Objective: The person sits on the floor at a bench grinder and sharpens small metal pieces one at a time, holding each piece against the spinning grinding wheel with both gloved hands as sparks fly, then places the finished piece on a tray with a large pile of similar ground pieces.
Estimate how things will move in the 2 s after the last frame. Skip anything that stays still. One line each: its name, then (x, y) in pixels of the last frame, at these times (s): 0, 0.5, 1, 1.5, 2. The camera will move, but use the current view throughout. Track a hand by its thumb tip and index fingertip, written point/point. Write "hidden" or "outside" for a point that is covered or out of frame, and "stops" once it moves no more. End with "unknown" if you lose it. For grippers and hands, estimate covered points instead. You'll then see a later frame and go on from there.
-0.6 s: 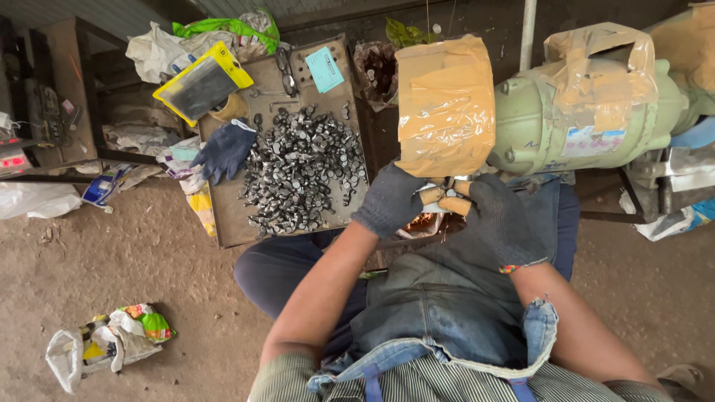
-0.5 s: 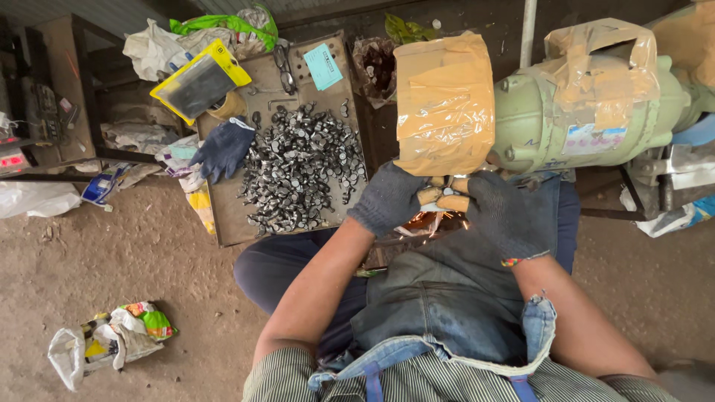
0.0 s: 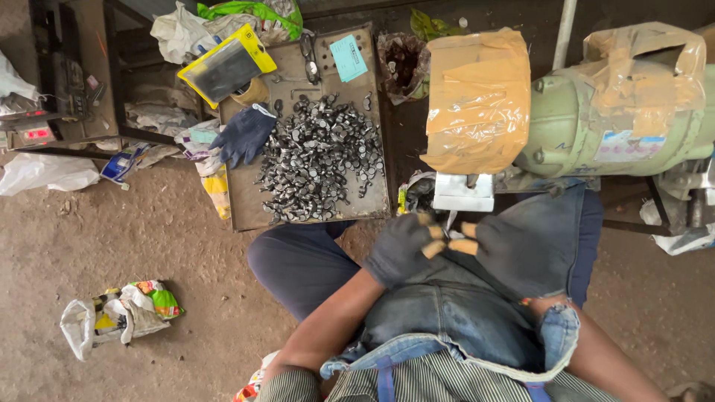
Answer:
small shiny metal piece: hidden (405, 195) (470, 189) (466, 189) hidden
left hand: (448, 252)/(446, 229) (413, 210)/(407, 187) (455, 190)/(451, 170) (450, 194)/(455, 180) (362, 188)/(362, 177)
right hand: (466, 242)/(466, 228) (455, 242)/(451, 229) (470, 200)/(479, 186) (466, 196)/(472, 179) (451, 243)/(456, 232)

